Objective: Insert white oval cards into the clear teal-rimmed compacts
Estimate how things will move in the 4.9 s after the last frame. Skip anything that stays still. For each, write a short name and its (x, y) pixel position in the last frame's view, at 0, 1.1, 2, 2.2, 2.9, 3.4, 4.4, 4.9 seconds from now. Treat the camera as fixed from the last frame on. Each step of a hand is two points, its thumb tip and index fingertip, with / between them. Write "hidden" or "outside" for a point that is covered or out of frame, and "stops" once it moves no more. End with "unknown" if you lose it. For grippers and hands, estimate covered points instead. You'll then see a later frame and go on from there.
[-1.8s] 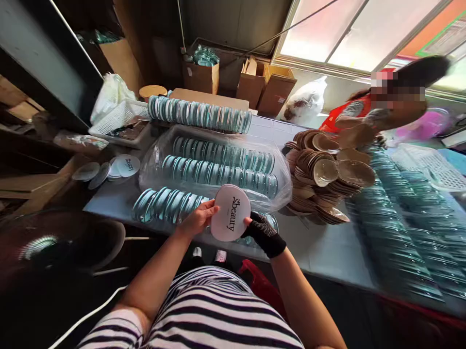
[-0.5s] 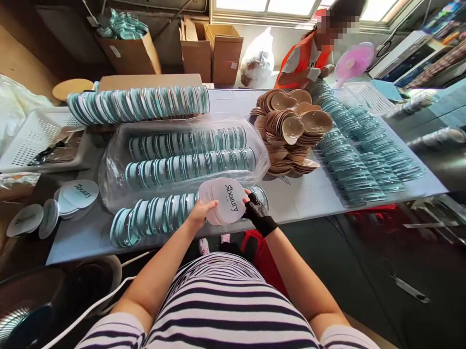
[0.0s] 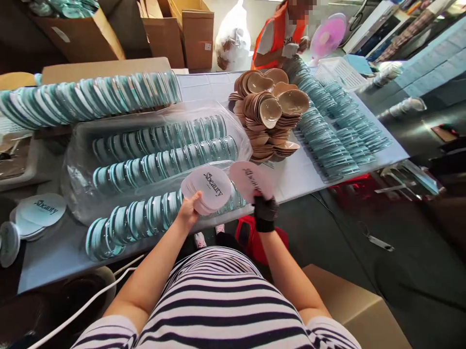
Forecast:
stack of white oval cards: (206, 189) (238, 171) (225, 170) (223, 172) (222, 174) (222, 175) (206, 176) (208, 178)
white oval card: hidden hidden (257, 192) (247, 215) hidden hidden hidden hidden
left hand: (202, 191)/(201, 186) (237, 172)/(235, 169) (224, 174)/(221, 170) (221, 173)/(218, 169) (220, 176)/(217, 172) (221, 176)/(217, 173) (205, 178)/(204, 174) (207, 178)/(204, 175)
right hand: (253, 192)/(252, 188) (247, 203)/(245, 202) (260, 197)/(261, 195) (255, 222)/(253, 220) (235, 203)/(234, 204) (240, 173)/(243, 164) (230, 211)/(231, 209) (226, 203)/(226, 204)

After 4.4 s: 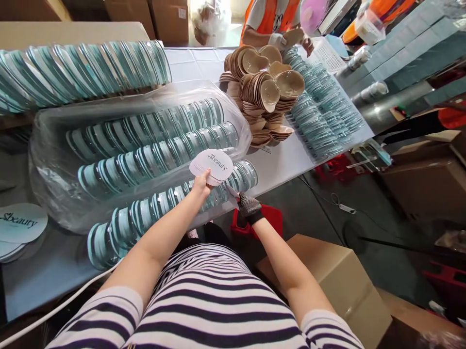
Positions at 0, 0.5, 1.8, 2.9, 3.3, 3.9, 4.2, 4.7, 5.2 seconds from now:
stack of white oval cards: (212, 167) (213, 168) (197, 170) (196, 169) (197, 169) (177, 176) (172, 177) (180, 177) (181, 178)
white oval card: hidden hidden hidden hidden hidden (190, 172) (219, 184) (216, 218) (207, 201)
left hand: (211, 169)/(208, 165) (213, 169)/(208, 165) (208, 172)/(204, 168) (197, 172)/(194, 168) (197, 173)/(194, 169) (187, 178)/(181, 173) (172, 181)/(167, 176) (179, 180)/(176, 175) (178, 181)/(175, 176)
right hand: (238, 199)/(238, 196) (233, 192)/(232, 192) (224, 174)/(224, 166) (220, 204)/(220, 203) (212, 202)/(210, 199) (200, 179)/(198, 172) (226, 197)/(228, 194) (221, 227)/(222, 221) (211, 208)/(212, 208)

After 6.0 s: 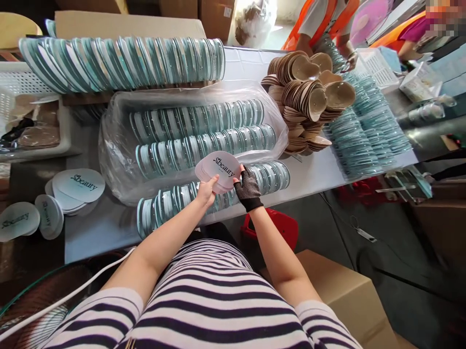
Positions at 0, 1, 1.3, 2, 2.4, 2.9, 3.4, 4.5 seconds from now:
stack of white oval cards: (210, 172) (204, 170) (204, 171) (205, 171) (205, 169) (191, 179) stops
white oval card: (222, 169) (227, 205) hidden hidden hidden hidden hidden hidden
white oval card: hidden hidden hidden hidden hidden (207, 177) (224, 223) hidden
left hand: (218, 174)/(214, 169) (203, 173)/(199, 167) (204, 175)/(200, 168) (203, 175)/(200, 169) (205, 174)/(200, 169) (202, 182)/(197, 176) (187, 178)/(184, 173) (188, 179)/(185, 175)
right hand: (236, 177)/(240, 166) (233, 209)/(235, 208) (225, 204)/(226, 204) (221, 192)/(211, 199) (227, 182)/(228, 178) (215, 184)/(217, 172) (227, 232)/(228, 223) (208, 206)/(208, 206)

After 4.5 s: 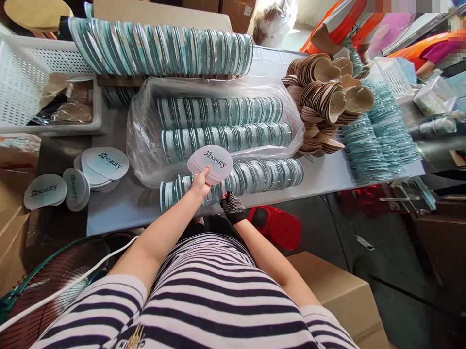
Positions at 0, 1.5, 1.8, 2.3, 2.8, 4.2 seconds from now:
stack of white oval cards: (210, 164) (194, 165) (193, 166) (191, 167) (178, 175) (172, 167)
left hand: (209, 166)/(206, 163) (195, 167)/(190, 163) (194, 167)/(189, 163) (192, 167)/(187, 164) (191, 176)/(186, 171) (171, 168)/(168, 167)
right hand: (223, 195)/(223, 196) (214, 209)/(216, 203) (215, 201)/(215, 200) (208, 197)/(204, 202) (204, 181)/(202, 166) (192, 208)/(190, 207)

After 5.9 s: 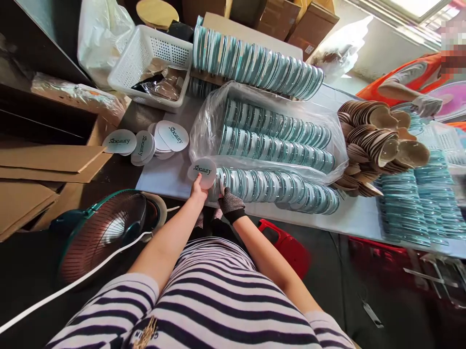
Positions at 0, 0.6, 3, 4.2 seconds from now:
stack of white oval cards: (202, 173) (211, 166) (204, 178) (182, 174)
left hand: (200, 173)/(204, 172) (213, 166)/(209, 164) (201, 176)/(203, 178) (213, 175)/(212, 170)
right hand: (221, 196)/(225, 193) (223, 194)/(221, 195) (221, 186)/(218, 193) unknown

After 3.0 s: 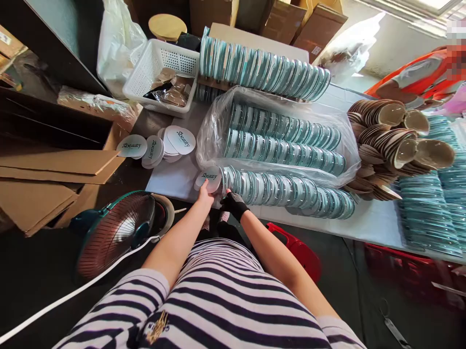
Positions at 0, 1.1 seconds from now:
stack of white oval cards: (210, 179) (188, 176)
left hand: (206, 178)/(209, 179) (218, 176)/(217, 171)

